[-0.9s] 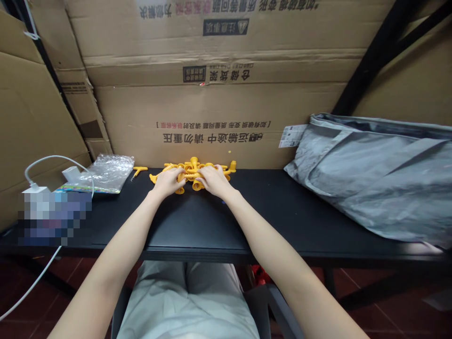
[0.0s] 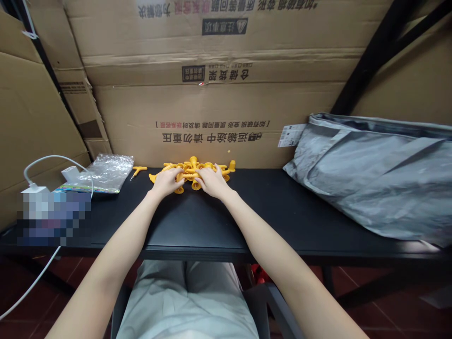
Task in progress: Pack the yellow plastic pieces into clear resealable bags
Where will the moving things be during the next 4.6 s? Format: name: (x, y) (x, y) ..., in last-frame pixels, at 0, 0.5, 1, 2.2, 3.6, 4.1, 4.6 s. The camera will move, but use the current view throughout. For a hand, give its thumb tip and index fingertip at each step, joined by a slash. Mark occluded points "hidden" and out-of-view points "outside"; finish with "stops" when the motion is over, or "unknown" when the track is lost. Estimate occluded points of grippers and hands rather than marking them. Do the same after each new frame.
yellow T-handle corkscrew: (180, 175) (180, 175) (179, 174) (167, 165) (140, 168) stops
yellow flared plastic sleeve: (196, 175) (196, 175) (196, 175) (198, 173) (210, 166) (215, 165) (245, 157)
left hand: (183, 179)/(184, 172) (183, 179)/(184, 172) (183, 178)/(184, 171) (168, 172)/(171, 165) (140, 173)/(143, 171) (145, 180)/(146, 175) (150, 168)/(152, 163)
right hand: (197, 178)/(195, 174) (198, 179)/(194, 173) (199, 178)/(196, 172) (197, 176)/(193, 172) (209, 169)/(205, 164) (213, 166)/(211, 161) (240, 156)/(243, 156)

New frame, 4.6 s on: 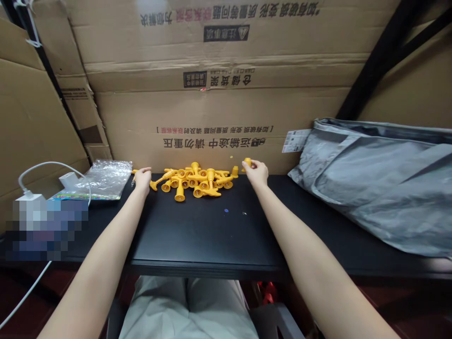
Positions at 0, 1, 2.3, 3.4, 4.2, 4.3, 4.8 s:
yellow flared plastic sleeve: (249, 164) (243, 173) stops
yellow flared plastic sleeve: hidden hidden hidden (178, 182) (175, 183) (175, 183) (188, 184)
yellow T-handle corkscrew: (154, 185) hidden (163, 182) (144, 191) stops
yellow flared plastic sleeve: (169, 174) (169, 174) (170, 175) hidden hidden hidden (156, 192)
left hand: (150, 175)/(152, 169) (157, 181)/(162, 177) (171, 182)/(165, 186) (180, 180)/(180, 176) (175, 177)/(174, 183) (176, 175)/(175, 180) (189, 181)/(191, 176)
right hand: (243, 163)/(246, 163) (244, 177)/(242, 174) (222, 170)/(216, 168) (195, 189)/(188, 186) (195, 193)/(188, 189) (193, 192)/(187, 187) (191, 188)/(188, 187)

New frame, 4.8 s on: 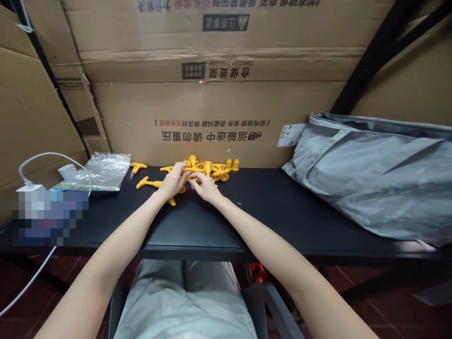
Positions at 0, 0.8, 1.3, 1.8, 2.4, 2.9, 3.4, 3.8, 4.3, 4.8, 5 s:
yellow T-handle corkscrew: (172, 199) (173, 166) (179, 171) stops
yellow flared plastic sleeve: (186, 175) (194, 165) (196, 173) stops
left hand: (187, 173)/(189, 168) (177, 170)/(177, 165) (183, 176)/(184, 170) (184, 178)/(186, 173) (182, 178)/(184, 173) stops
right hand: (189, 180)/(186, 179) (198, 171)/(199, 167) (196, 177)/(195, 172) (200, 174)/(197, 174) (198, 176)/(196, 175) (199, 175)/(196, 171) (200, 174)/(196, 173) (199, 176)/(194, 170) (202, 173)/(196, 170) (199, 175)/(195, 170) (198, 176)/(195, 169)

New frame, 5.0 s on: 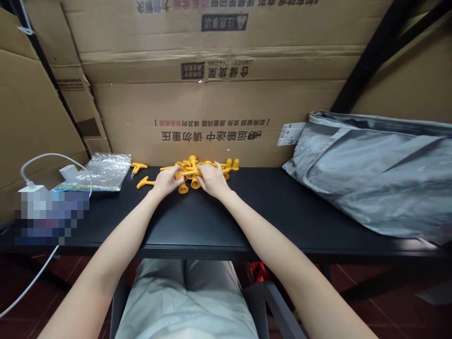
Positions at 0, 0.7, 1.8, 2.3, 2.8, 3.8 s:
yellow T-handle corkscrew: (179, 174) (172, 167) (144, 159) (144, 159) (141, 164) (144, 168)
yellow flared plastic sleeve: (196, 172) (199, 171) (202, 173) (202, 173) (203, 172) (246, 168)
left hand: (182, 178)/(182, 171) (174, 173)/(175, 166) (148, 163)/(148, 156) (142, 169)/(146, 166) (146, 176)/(145, 171) (157, 174)/(159, 173)
right hand: (198, 175)/(195, 168) (201, 173)/(197, 169) (200, 176)/(199, 172) (201, 176)/(199, 171) (201, 176)/(200, 171) (245, 165)/(249, 165)

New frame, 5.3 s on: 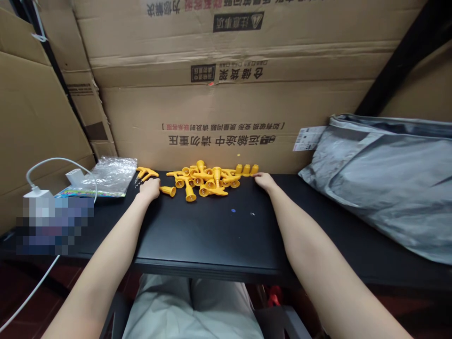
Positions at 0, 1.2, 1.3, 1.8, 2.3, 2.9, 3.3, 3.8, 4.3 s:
yellow T-handle corkscrew: (153, 187) (185, 177) stops
yellow flared plastic sleeve: (169, 191) (202, 177) stops
left hand: (155, 189)/(160, 186) (189, 181)/(188, 172) (189, 181)/(188, 173) (188, 181)/(189, 174) (188, 181)/(188, 167) (187, 183)/(185, 168) (187, 183)/(184, 169) (186, 181)/(186, 164) (188, 183)/(185, 171)

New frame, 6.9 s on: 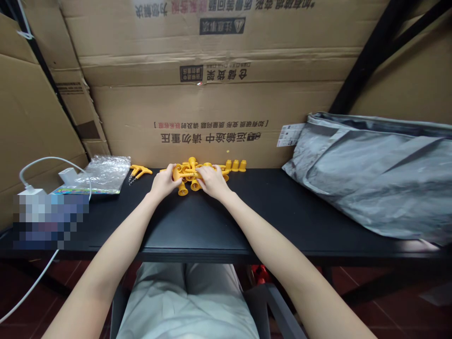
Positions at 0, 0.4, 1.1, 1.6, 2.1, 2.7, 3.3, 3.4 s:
yellow T-handle corkscrew: (176, 173) (175, 173) (174, 173) (172, 170) (159, 164) (144, 159) (141, 168) (141, 168)
yellow flared plastic sleeve: (195, 174) (218, 165) (241, 172) (238, 171) (233, 170) stops
left hand: (181, 178)/(177, 166) (179, 177)/(173, 166) (179, 176)/(172, 166) (176, 172)/(174, 169) (164, 168)/(165, 163) (148, 169)/(151, 162) (142, 179)/(145, 171) (142, 179)/(145, 172)
right hand: (199, 178)/(195, 172) (216, 168)/(217, 164) (242, 176)/(244, 172) (238, 178)/(235, 176) (232, 178)/(229, 174) stops

